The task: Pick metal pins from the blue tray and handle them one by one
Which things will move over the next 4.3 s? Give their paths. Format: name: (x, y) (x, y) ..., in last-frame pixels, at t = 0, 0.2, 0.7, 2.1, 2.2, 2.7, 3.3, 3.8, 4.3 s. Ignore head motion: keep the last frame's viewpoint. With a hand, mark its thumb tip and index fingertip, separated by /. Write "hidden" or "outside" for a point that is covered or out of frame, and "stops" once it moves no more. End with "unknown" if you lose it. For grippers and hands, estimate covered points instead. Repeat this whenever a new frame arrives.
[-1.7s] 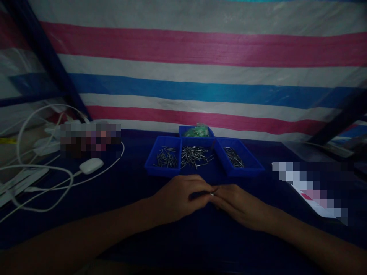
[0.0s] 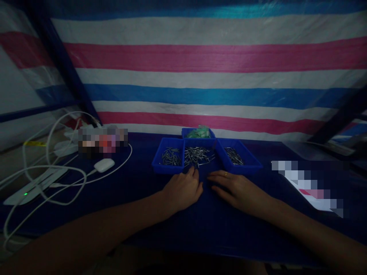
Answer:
left hand: (202, 183)/(199, 171) (202, 182)/(199, 168) (203, 183)/(200, 169) (199, 188)/(204, 188) (198, 186)/(201, 187) (197, 184)/(199, 183) (203, 188)/(203, 188) (205, 192)/(203, 192) (204, 192)/(200, 192)
right hand: (215, 188)/(204, 179) (214, 188)/(203, 179) (215, 189)/(204, 180) (217, 188)/(207, 183) (217, 188)/(207, 184) (219, 187)/(211, 186) (216, 191)/(211, 189) (216, 192)/(214, 195) (216, 192)/(214, 195)

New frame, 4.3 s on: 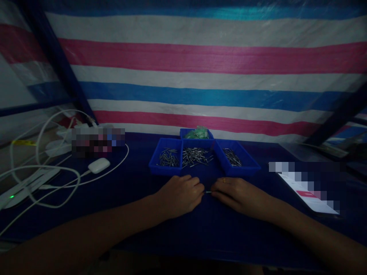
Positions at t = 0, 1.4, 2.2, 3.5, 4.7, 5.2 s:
thin metal pin: (208, 192) (208, 192) (208, 191) (207, 189) (210, 182) (207, 187)
left hand: (203, 195)/(198, 194) (201, 195)/(198, 194) (201, 194)/(198, 194) (200, 191)/(197, 191) (201, 185)/(200, 185) (199, 189)/(197, 187)
right hand: (215, 195)/(213, 197) (215, 195)/(214, 198) (216, 194)/(216, 197) (217, 192)/(217, 196) (220, 186)/(216, 187) (218, 191)/(213, 190)

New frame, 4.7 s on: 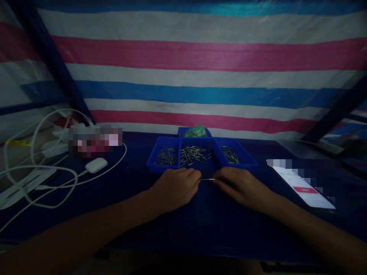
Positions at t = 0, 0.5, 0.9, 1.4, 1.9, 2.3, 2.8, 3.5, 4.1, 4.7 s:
thin metal pin: (208, 180) (205, 184) (207, 186) (206, 186) (206, 186) (206, 185) (206, 187) (208, 187) (206, 182) (208, 179)
left hand: (198, 183)/(197, 183) (196, 186)/(195, 185) (199, 187)/(197, 187) (199, 189)/(195, 190) (198, 190)/(194, 191) (198, 189)/(194, 190) (198, 188)/(194, 190) (198, 187)/(195, 189) (194, 185)/(193, 186) (200, 182)/(194, 180)
right hand: (217, 183)/(214, 184) (215, 188)/(211, 188) (215, 190)/(213, 191) (215, 189)/(214, 190) (215, 190)/(214, 190) (216, 188)/(212, 189) (216, 191)/(212, 193) (216, 189)/(214, 191) (215, 187)/(212, 187) (218, 183)/(215, 184)

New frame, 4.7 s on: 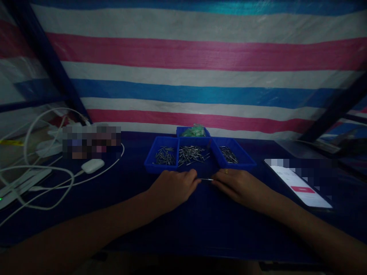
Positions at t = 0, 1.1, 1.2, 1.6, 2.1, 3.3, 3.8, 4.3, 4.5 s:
thin metal pin: hidden hidden hidden hidden (198, 174) (204, 182) stops
left hand: (199, 183)/(192, 181) (200, 187)/(192, 168) (200, 187)/(192, 168) (200, 186)/(194, 167) (199, 189)/(196, 182) (198, 186)/(195, 186) (200, 189)/(196, 186) (197, 183)/(194, 184) (196, 183)/(193, 183)
right hand: (216, 184)/(214, 185) (215, 195)/(207, 191) (215, 195)/(207, 191) (215, 195)/(207, 191) (215, 192)/(208, 191) (216, 184)/(212, 185) (219, 182)/(213, 183) (216, 184)/(212, 185) (217, 185)/(212, 187)

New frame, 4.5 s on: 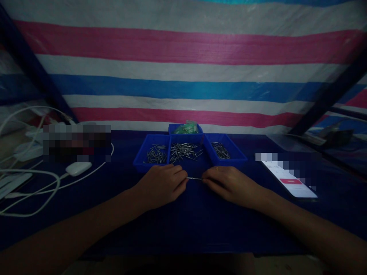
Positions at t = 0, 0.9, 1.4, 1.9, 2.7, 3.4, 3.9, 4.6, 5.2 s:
thin metal pin: (194, 179) (194, 180) (194, 179) (195, 183) (195, 193) (196, 185) (195, 181) (199, 185) (196, 186)
left hand: (186, 181)/(183, 181) (186, 181)/(184, 181) (186, 181)/(183, 181) (186, 184)/(183, 185) (192, 196)/(195, 192) (191, 189)/(189, 189) (188, 185)/(182, 187) (193, 188)/(190, 186) (187, 188)/(185, 187)
right hand: (206, 182)/(202, 184) (206, 182)/(202, 184) (206, 183)/(202, 184) (207, 187)/(204, 189) (204, 190)/(201, 192) (201, 191)/(200, 192) (205, 183)/(203, 185) (204, 189)/(205, 192) (206, 189)/(205, 190)

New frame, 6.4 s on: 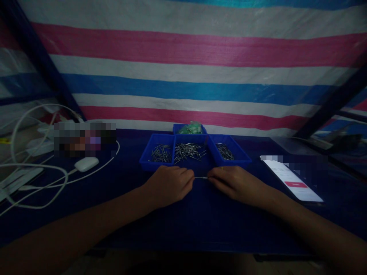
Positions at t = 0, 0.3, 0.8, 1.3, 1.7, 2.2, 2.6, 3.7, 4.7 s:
thin metal pin: (201, 178) (214, 156) hidden hidden hidden hidden hidden hidden hidden
left hand: (192, 179)/(189, 181) (190, 181)/(186, 180) (187, 177)/(184, 168) (186, 179)/(185, 170) (187, 180)/(185, 177) (183, 180)/(184, 178) (184, 179)/(182, 181) (188, 183)/(188, 183) unknown
right hand: (212, 181)/(208, 183) (226, 162)/(224, 162) (220, 166)/(214, 159) (215, 178)/(208, 173) (215, 181)/(207, 177) (215, 182)/(208, 179) (215, 182)/(207, 180) (200, 184)/(201, 187) (201, 182)/(199, 183)

